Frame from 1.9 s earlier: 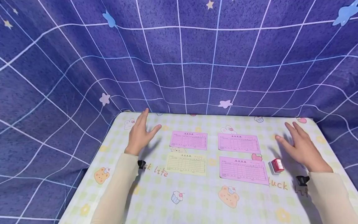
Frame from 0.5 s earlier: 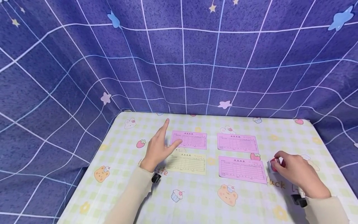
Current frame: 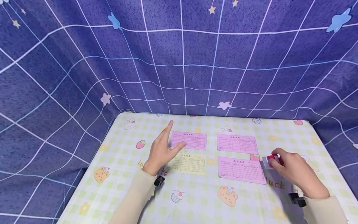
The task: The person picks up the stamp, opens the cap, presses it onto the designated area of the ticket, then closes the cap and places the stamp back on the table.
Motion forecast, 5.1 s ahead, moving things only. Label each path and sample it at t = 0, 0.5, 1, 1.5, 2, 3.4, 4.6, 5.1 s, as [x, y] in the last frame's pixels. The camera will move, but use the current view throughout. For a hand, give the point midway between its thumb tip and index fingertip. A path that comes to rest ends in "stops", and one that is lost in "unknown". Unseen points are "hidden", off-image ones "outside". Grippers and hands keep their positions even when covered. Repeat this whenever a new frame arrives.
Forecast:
red and white stamp: [271, 161] [252, 152] [239, 145] [226, 148] [223, 153] [223, 153] [233, 156] [236, 157]
translucent pale blue stamp cap: [265, 162] [245, 153] [230, 145] [217, 148] [214, 153] [210, 154] [178, 151] [162, 147]
left hand: [175, 132] [183, 135] [194, 140] [205, 148] [210, 154] [209, 155] [176, 148] [160, 146]
right hand: [267, 158] [249, 149] [236, 144] [224, 148] [221, 152] [222, 151] [231, 154] [234, 155]

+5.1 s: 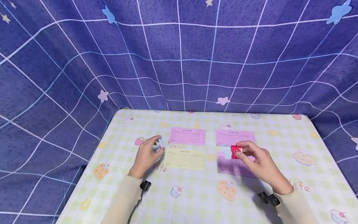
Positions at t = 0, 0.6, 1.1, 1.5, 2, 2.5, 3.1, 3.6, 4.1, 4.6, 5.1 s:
red and white stamp: [234, 152] [236, 153] [237, 153] [239, 154] [240, 152] [241, 152] [246, 154] [252, 157] [258, 159] [261, 160] [264, 161]
left hand: [159, 142] [155, 146] [154, 147] [153, 148] [153, 147] [158, 142] [185, 145] [205, 157] [219, 168] [223, 173] [223, 175]
right hand: [232, 150] [234, 151] [235, 151] [236, 152] [238, 152] [239, 151] [243, 153] [248, 155] [255, 158] [258, 159] [261, 159]

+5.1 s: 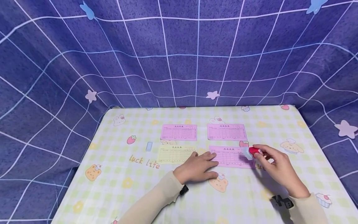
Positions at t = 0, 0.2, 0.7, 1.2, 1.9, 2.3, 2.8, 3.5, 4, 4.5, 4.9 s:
red and white stamp: [252, 152] [251, 153] [250, 159] [250, 161] stops
right hand: [250, 151] [250, 151] [247, 157] [245, 161] stops

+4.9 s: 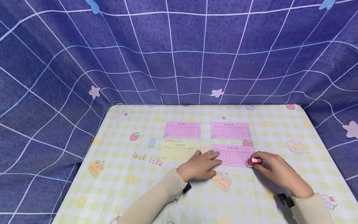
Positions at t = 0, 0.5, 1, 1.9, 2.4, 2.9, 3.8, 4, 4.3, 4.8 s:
red and white stamp: [255, 161] [255, 160] [257, 153] [257, 153] [257, 153] [257, 153] [257, 141] [255, 137] [251, 132] [247, 133]
left hand: [216, 167] [215, 166] [215, 166] [216, 153] [216, 144] [217, 140] [217, 139] unknown
right hand: [249, 163] [250, 161] [253, 153] [253, 153] [253, 153] [253, 153] [252, 141] [250, 136] [246, 132] [242, 133]

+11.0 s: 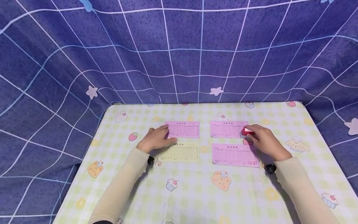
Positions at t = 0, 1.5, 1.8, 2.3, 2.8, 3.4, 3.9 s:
red and white stamp: [247, 131] [222, 122] [205, 127] [195, 131] stops
right hand: [242, 131] [217, 119] [199, 125] [189, 129] [187, 131] stops

